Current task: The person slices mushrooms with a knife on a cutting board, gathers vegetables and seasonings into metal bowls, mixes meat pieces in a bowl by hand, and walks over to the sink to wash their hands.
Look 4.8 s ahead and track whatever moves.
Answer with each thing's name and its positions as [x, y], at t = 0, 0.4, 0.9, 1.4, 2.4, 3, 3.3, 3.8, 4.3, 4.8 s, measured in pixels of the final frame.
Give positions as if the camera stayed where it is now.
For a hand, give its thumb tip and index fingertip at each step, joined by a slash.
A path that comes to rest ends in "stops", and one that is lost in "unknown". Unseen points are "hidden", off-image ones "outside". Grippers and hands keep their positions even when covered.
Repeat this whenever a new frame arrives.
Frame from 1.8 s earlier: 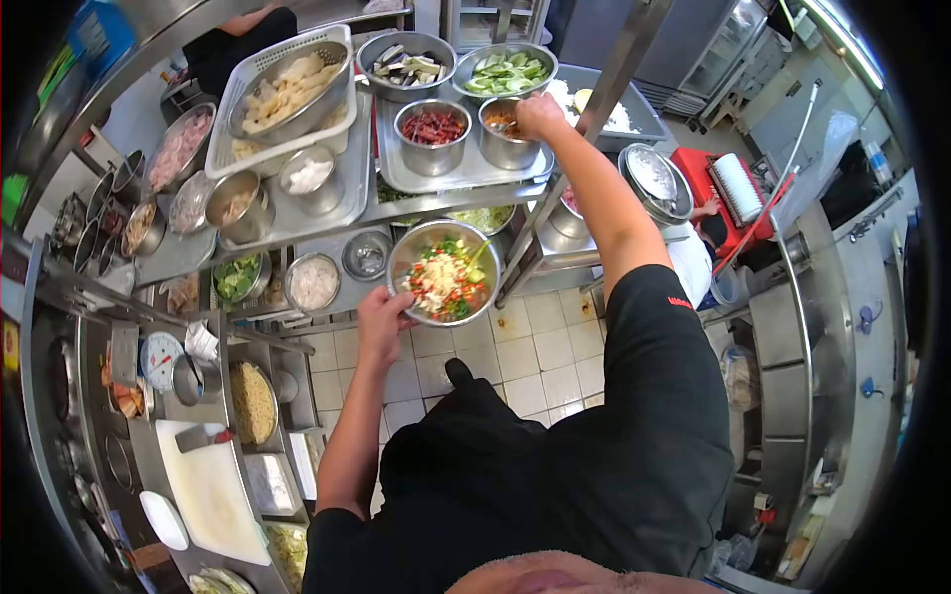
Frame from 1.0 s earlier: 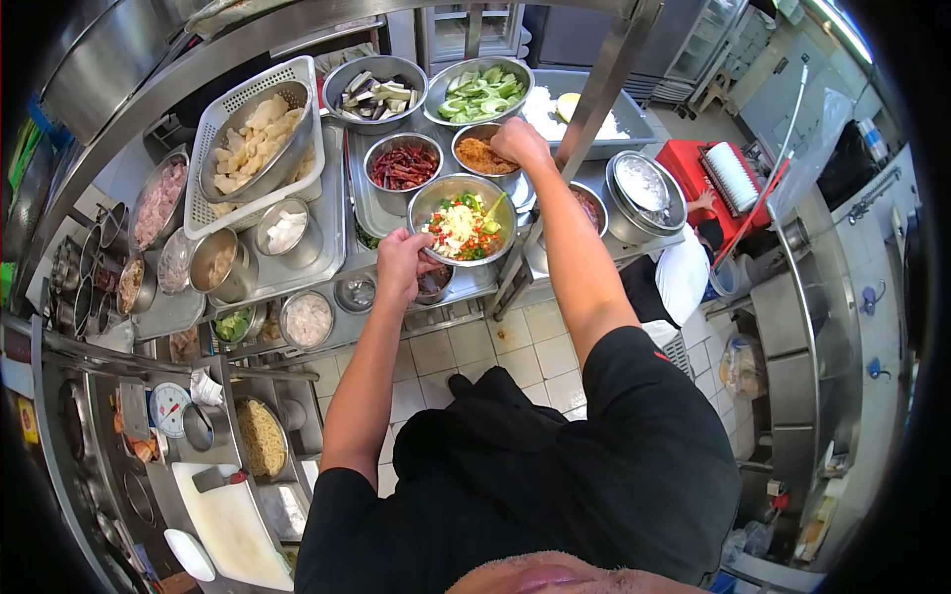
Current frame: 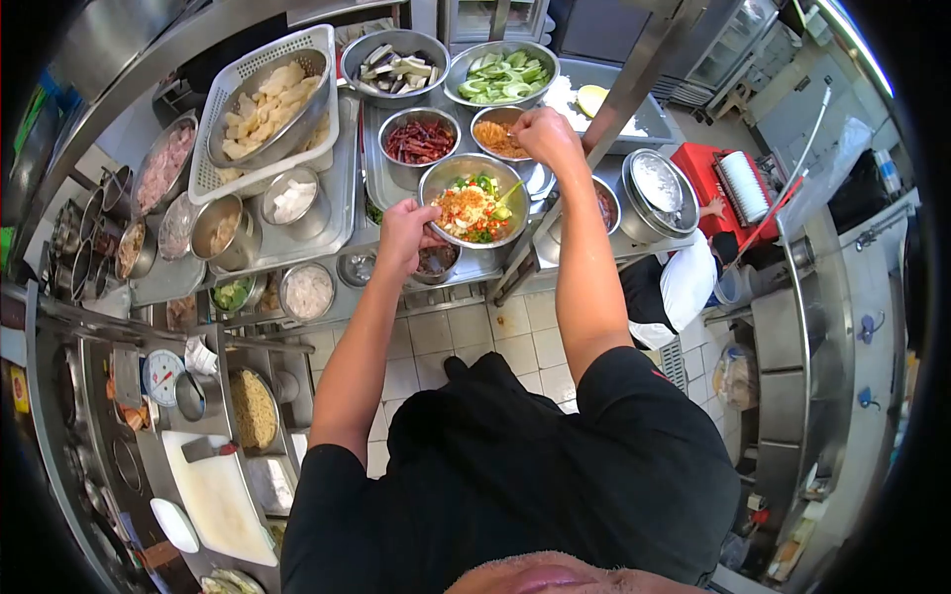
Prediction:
steel bowl of chopped vegetables: [474, 200] [472, 200] [468, 203] [415, 294] [369, 363] [336, 393] [327, 474] outside outside outside
seasoning spoon: [507, 134] [493, 136] [491, 144] [443, 171] hidden hidden hidden hidden hidden hidden
handful of chopped green herbs: hidden hidden hidden hidden [401, 205] [339, 350] [333, 470] outside outside outside
left hand: [437, 208]/[428, 214] [436, 209]/[429, 214] [436, 210]/[426, 215] [396, 302]/[390, 311] [367, 386]/[369, 391] [340, 411]/[342, 423] [337, 487]/[341, 498] outside outside outside
right hand: [524, 133]/[519, 130] [507, 137]/[515, 131] [516, 144]/[512, 141] [476, 160]/[484, 156] [395, 196]/[397, 196] [338, 356]/[328, 351] [322, 468]/[312, 469] outside outside outside

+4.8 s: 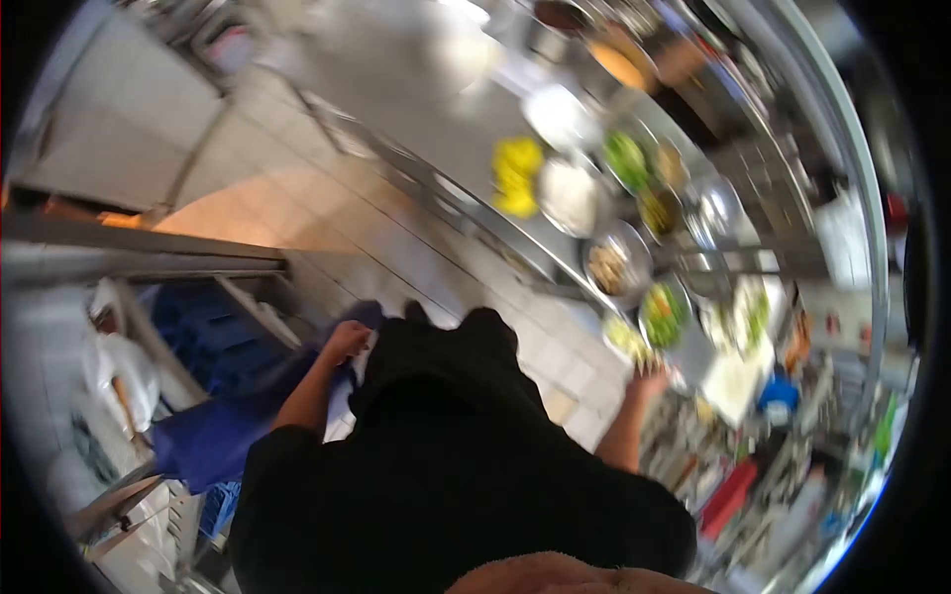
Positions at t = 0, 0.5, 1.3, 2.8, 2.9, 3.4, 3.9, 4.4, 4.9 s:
starch-dusted steel bowl: hidden hidden outside [206, 44] [204, 64] [390, 397] [683, 494] [770, 474] [783, 464]
left hand: [370, 329]/[368, 333] [266, 129]/[265, 142] [190, 2]/[193, 4] [234, 45]/[242, 44] [247, 62]/[253, 62] [439, 352]/[441, 344] [669, 428]/[670, 427] [750, 435]/[752, 432] [764, 442]/[767, 442]
right hand: [669, 372]/[658, 357] [418, 245]/[434, 231] [314, 57]/[332, 62] [235, 201]/[253, 210] [244, 224]/[265, 239] [302, 412]/[339, 416] [558, 526]/[569, 524] [684, 525]/[692, 530] [796, 484]/[802, 485]

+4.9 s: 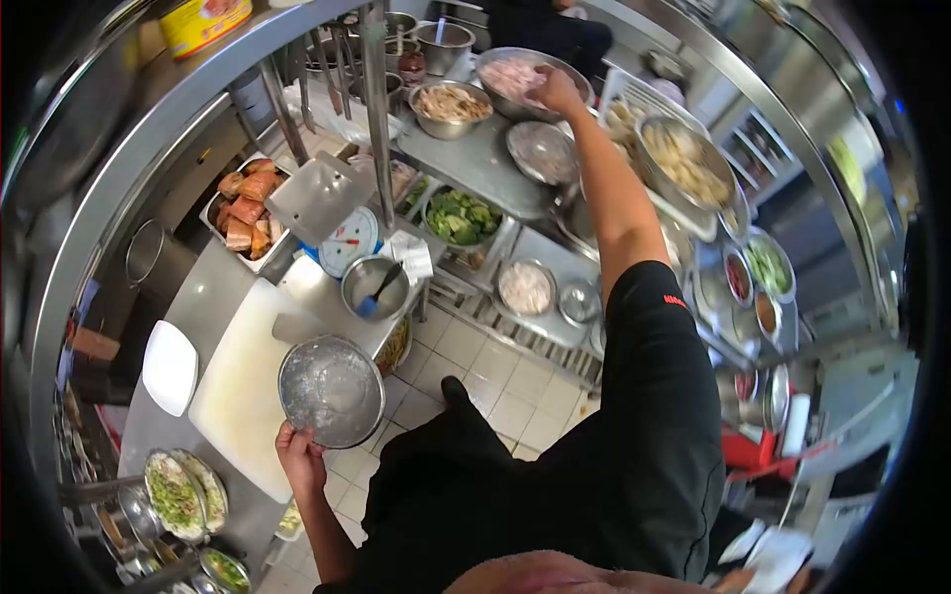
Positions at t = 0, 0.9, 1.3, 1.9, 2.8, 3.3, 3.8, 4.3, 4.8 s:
starch-dusted steel bowl: [331, 391] [520, 97] [538, 98] [514, 113] [307, 193] [303, 200] [277, 324] [360, 571] [358, 584]
handful of raw pink meat pieces: hidden [515, 76] [549, 25] [503, 138] [307, 201] [305, 202] [295, 286] [379, 559] [375, 563]
left hand: [308, 428]/[305, 427] [470, 134]/[468, 137] [496, 123]/[495, 127] [473, 152]/[471, 154] [300, 227]/[303, 231] [289, 229]/[298, 245] [281, 322]/[285, 325] [396, 577]/[392, 576] [391, 576]/[390, 575]
right hand: [528, 97]/[535, 72] [529, 68]/[533, 66] [557, 31]/[545, 30] [540, 117]/[531, 108] [552, 101]/[551, 89] [559, 115]/[558, 106] [459, 293]/[451, 288] [327, 426]/[324, 418] [321, 410]/[323, 404]

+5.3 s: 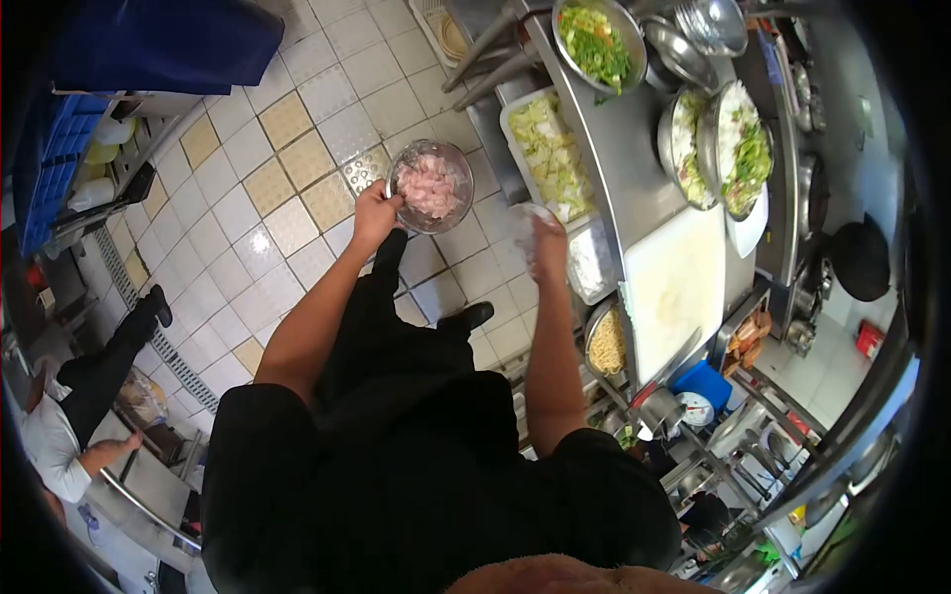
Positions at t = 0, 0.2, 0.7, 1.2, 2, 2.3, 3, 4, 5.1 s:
starch-dusted steel bowl: [429, 187] [416, 162] [365, 52] outside hidden hidden hidden hidden hidden
handful of raw pink meat pieces: [429, 186] [407, 158] [355, 59] outside hidden hidden hidden hidden hidden
left hand: [397, 198]/[396, 200] [385, 178]/[380, 182] [329, 75]/[326, 77] outside unknown
right hand: [536, 217]/[529, 211] [452, 170]/[455, 155] [360, 50]/[360, 28] outside unknown

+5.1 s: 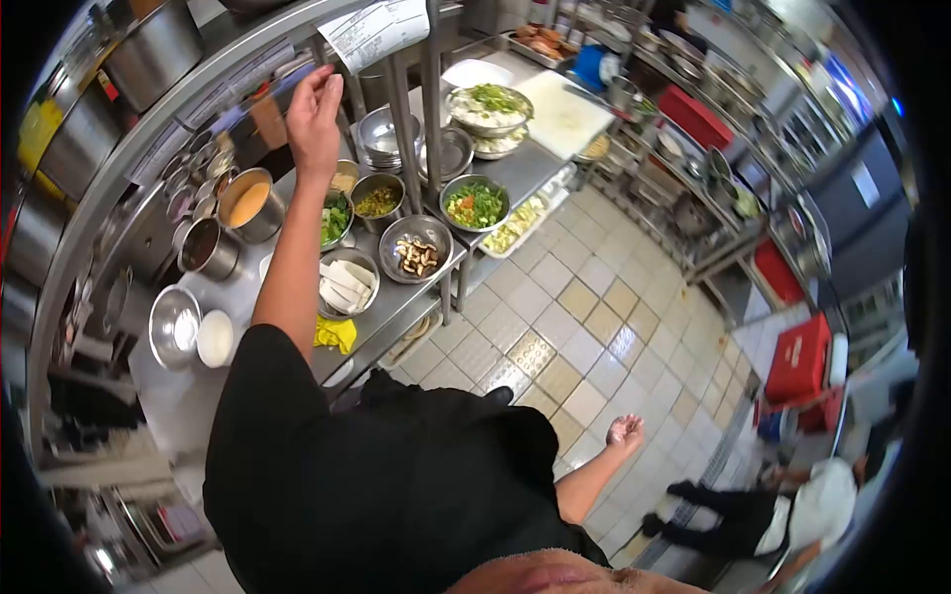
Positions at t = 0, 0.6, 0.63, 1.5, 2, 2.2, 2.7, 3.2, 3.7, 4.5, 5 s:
shiny steel mixing bowl: [389, 134] [389, 134] [389, 134] [389, 134] [389, 134] [389, 134] [393, 131] [396, 132] [571, 79] [717, 68] [733, 84]
left hand: [336, 81]/[332, 70] [330, 73]/[333, 66] [330, 71]/[333, 65] [398, 145]/[399, 152] [541, 240]/[543, 253] [541, 152]/[540, 159] [420, 132]/[405, 136] [475, 147]/[466, 147] [531, 79]/[524, 80] [711, 58]/[708, 47] [724, 72]/[721, 65]
right hand: [644, 418]/[639, 416] [680, 287]/[672, 287] [680, 293]/[673, 293] [700, 265]/[695, 270] [691, 259]/[688, 264] [691, 250]/[688, 254] [712, 259]/[709, 263] [726, 190]/[724, 193] [760, 88]/[759, 90] [731, 75]/[729, 72] [744, 67]/[741, 64]

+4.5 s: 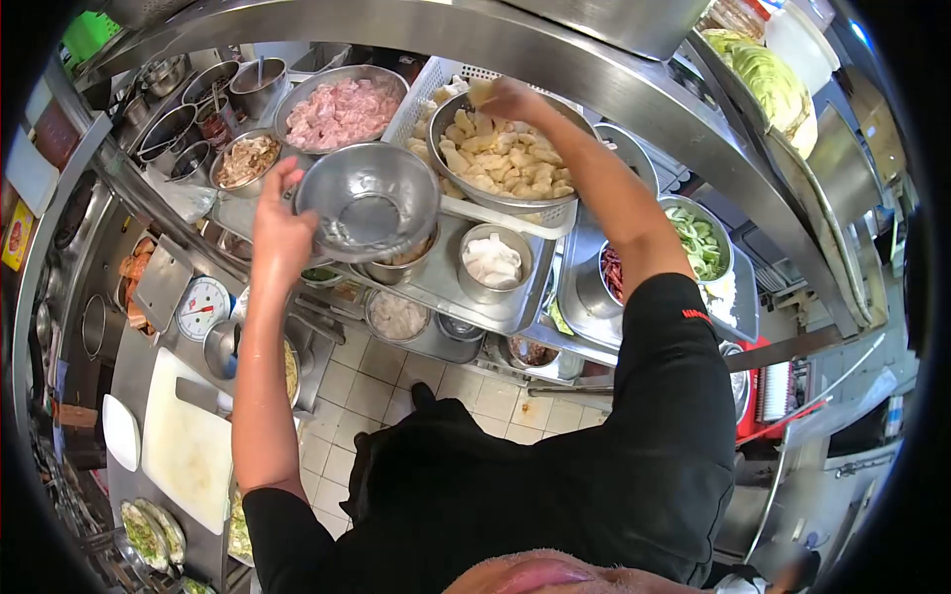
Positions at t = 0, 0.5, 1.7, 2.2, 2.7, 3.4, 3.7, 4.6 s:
shiny steel mixing bowl: [367, 202] [438, 228] [442, 241] [422, 251] [415, 248] [397, 252] [403, 246] [410, 242]
large pale battered food piece: hidden [491, 100] [434, 240] [418, 255] [410, 252] [395, 255] [401, 249] [406, 247]
small pale battered food piece: hidden hidden [484, 109] [382, 240] [375, 237] [360, 239] [365, 235] [372, 230]
left hand: [305, 219]/[298, 167] [379, 229]/[374, 187] [384, 246]/[381, 205] [369, 270]/[359, 225] [362, 266]/[347, 223] [343, 269]/[329, 227] [347, 262]/[335, 222] [354, 256]/[347, 218]
right hand: [490, 104]/[488, 95] [516, 77]/[508, 68] [498, 108]/[498, 97] [450, 154]/[460, 140] [457, 163]/[452, 157] [532, 96]/[528, 86] [535, 132]/[537, 120] [533, 129]/[528, 102]

